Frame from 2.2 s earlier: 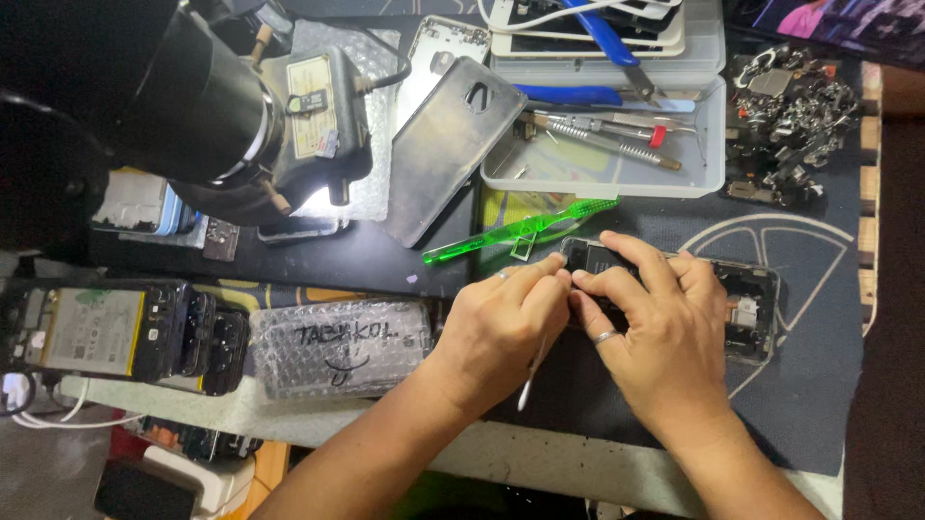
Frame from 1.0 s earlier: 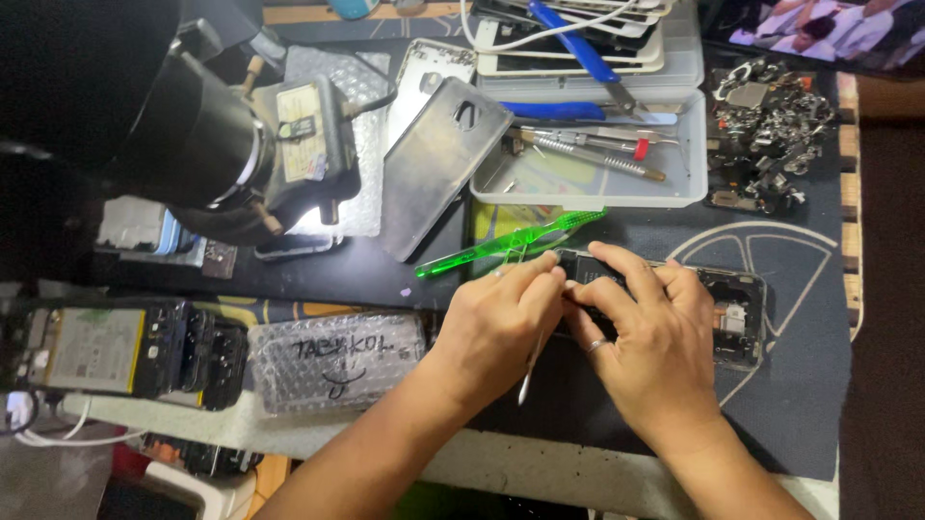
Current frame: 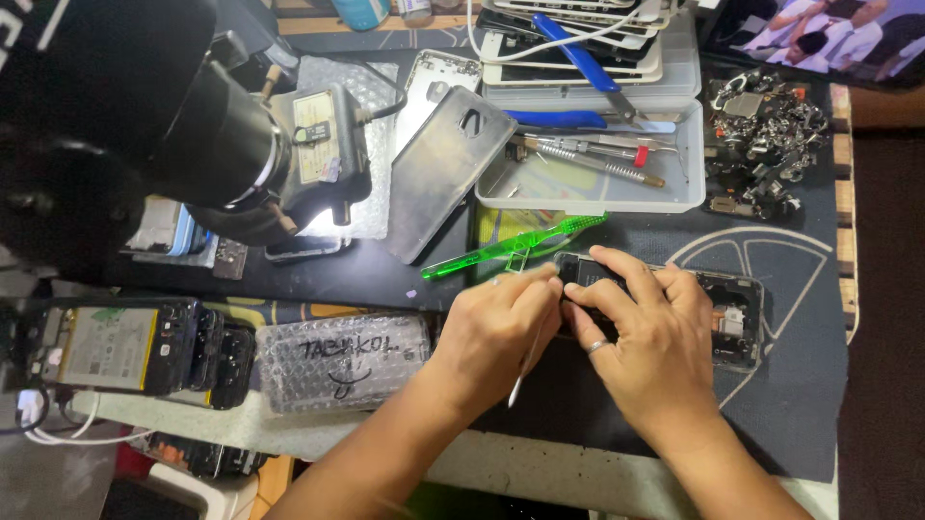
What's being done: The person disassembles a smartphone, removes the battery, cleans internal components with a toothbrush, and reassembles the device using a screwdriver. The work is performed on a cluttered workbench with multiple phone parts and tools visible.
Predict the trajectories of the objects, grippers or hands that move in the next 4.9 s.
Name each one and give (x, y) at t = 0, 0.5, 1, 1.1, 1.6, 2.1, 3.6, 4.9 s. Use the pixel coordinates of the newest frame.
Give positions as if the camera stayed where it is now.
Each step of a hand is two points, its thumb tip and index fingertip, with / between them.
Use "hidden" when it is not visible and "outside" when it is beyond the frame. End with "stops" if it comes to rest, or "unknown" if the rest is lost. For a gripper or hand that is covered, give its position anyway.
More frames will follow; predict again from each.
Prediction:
thin metal pry tool: (522, 371) (518, 377) (511, 380) (520, 368) (514, 363) (525, 332) (528, 438) (510, 446)
left hand: (555, 309)/(553, 288) (553, 319)/(548, 304) (551, 311)/(548, 300) (553, 306)/(550, 293) (554, 300)/(551, 286) (555, 294)/(555, 276) (538, 369)/(543, 344) (551, 363)/(534, 372)

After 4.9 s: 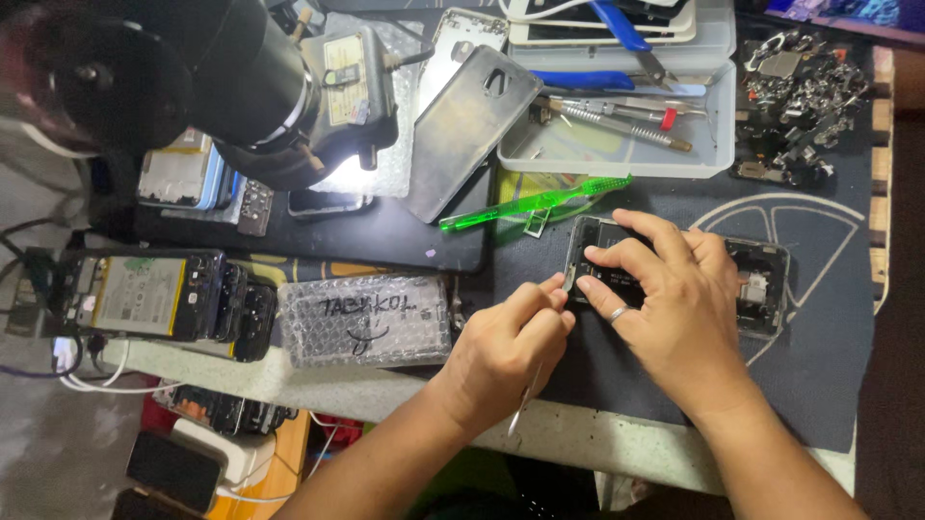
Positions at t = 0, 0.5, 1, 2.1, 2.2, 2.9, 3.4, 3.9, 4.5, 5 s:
thin metal pry tool: (525, 400) (529, 396) (530, 396) (498, 411) (513, 422) (519, 411) (556, 393) hidden hidden hidden
green toothbrush: (535, 204) (535, 204) (535, 204) (535, 204) (535, 204) (535, 204) (535, 204) (535, 204) (535, 204) (579, 199)
left hand: (567, 321)/(550, 329) (574, 312)/(557, 317) (574, 315)/(560, 315) (550, 342)/(543, 343) (560, 340)/(549, 344) (557, 319)/(548, 323) (552, 323)/(558, 280) (568, 208)/(541, 173) (601, 144)/(614, 128) (533, 207)/(535, 202)

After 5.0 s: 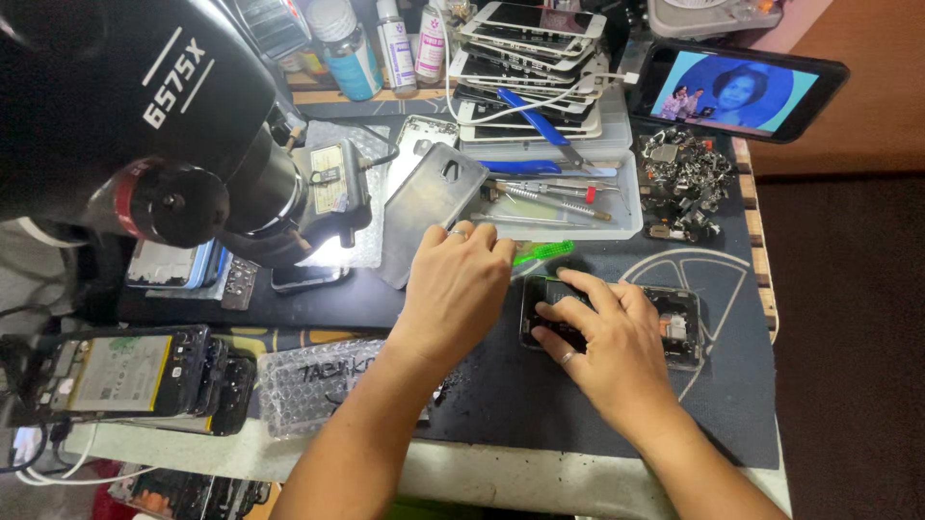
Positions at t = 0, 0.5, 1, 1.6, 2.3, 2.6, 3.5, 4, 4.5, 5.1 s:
green toothbrush: (532, 253) (529, 249) (516, 220) (516, 220) (516, 220) (516, 220) (516, 220) (516, 220) (516, 220) (545, 194)
left hand: (498, 263)/(499, 259) (507, 252)/(517, 242) (493, 294)/(495, 287) (338, 369)/(324, 375) (412, 395)/(405, 363) (422, 423)/(396, 387) (415, 370)/(406, 359) (492, 293)/(494, 290) (486, 286)/(475, 286) (502, 175)/(500, 186)

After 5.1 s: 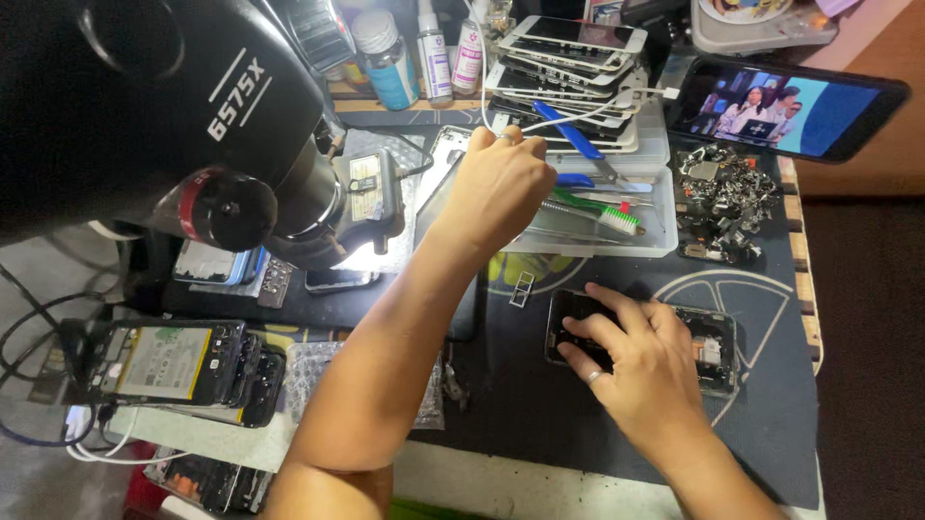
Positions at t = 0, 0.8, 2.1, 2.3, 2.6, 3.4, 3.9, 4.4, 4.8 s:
green toothbrush: (581, 204) (594, 177) stops
red-capped screwdriver: (598, 199) (598, 199) (559, 153) (541, 192) (552, 202) (552, 198) (514, 234) (525, 252) (553, 282)
left hand: (536, 183)/(534, 193) (554, 194)/(553, 200) (554, 183)/(563, 176) (542, 206)/(550, 194) (559, 231)/(559, 201) (561, 267)/(557, 224) (527, 267)/(515, 238) (537, 276)/(519, 250) (565, 300)/(552, 272)
right hand: (565, 353)/(573, 328) (563, 354)/(572, 331) (563, 356)/(573, 330) (558, 344)/(577, 335) (567, 342)/(590, 333) (691, 275)/(686, 272) (556, 234)/(550, 226) (759, 186)/(765, 169) (593, 319)/(578, 297)

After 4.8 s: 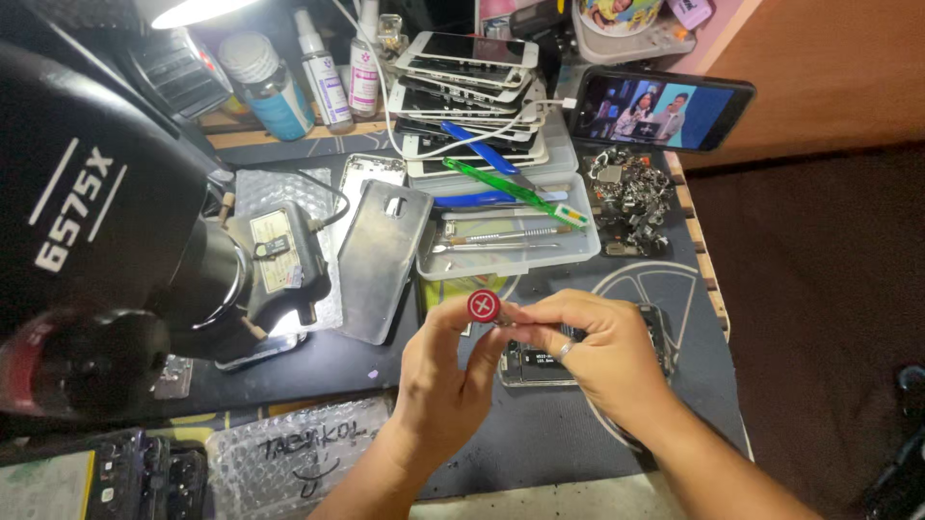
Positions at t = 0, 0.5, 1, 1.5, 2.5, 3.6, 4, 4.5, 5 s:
red-capped screwdriver: (490, 311) (501, 311) (485, 324) (491, 314) hidden (519, 315) (516, 313) stops
left hand: (506, 330)/(490, 306) (507, 332)/(497, 309) (511, 325)/(493, 304) (512, 331)/(465, 280) (523, 339)/(524, 306) (520, 332)/(511, 304) (518, 330)/(509, 304) (514, 325)/(504, 300) (509, 327)/(505, 300)
right hand: (533, 339)/(516, 319) (527, 336)/(521, 323) (618, 249)/(615, 227) (528, 334)/(527, 317) (634, 199)/(631, 186) (621, 240)/(624, 231) (588, 278)/(577, 265) (614, 277)/(602, 264) (606, 279)/(594, 270)

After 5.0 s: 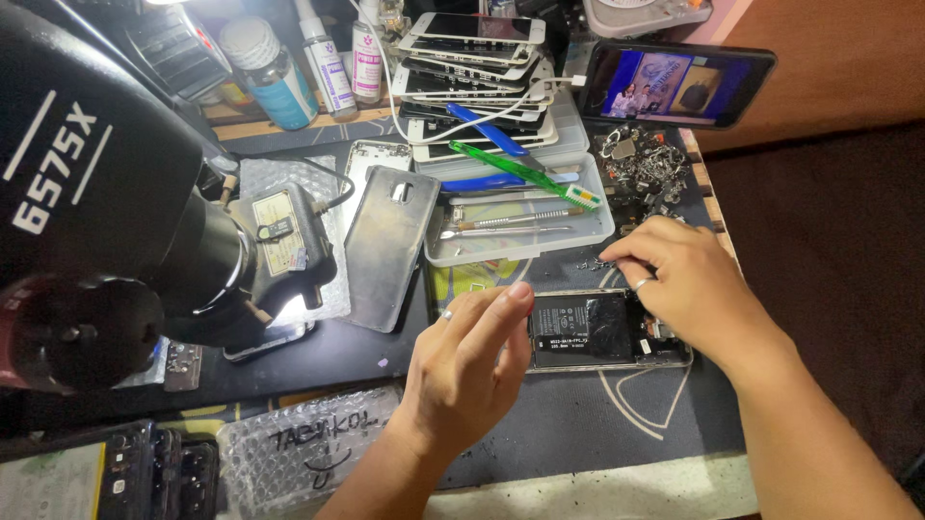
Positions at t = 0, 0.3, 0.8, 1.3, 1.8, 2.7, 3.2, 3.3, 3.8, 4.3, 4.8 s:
red-capped screwdriver: (522, 295) (521, 294) (523, 285) (522, 287) (470, 328) (502, 326) stops
left hand: (521, 314)/(515, 283) (520, 316)/(514, 282) (517, 310)/(511, 276) (515, 317)/(508, 281) (511, 348)/(408, 306) (529, 341)/(455, 309) (532, 345)/(457, 316) (534, 343)/(455, 318) (531, 342)/(451, 320) (531, 344)/(451, 322) (531, 339)/(457, 317)
right hand: (620, 264)/(607, 255) (600, 275)/(583, 267) (605, 259)/(590, 244) (552, 279)/(555, 273) (578, 323)/(579, 324) (567, 327)/(567, 329) (568, 322)/(567, 330) (567, 322)/(567, 330) (567, 323)/(565, 328) stops

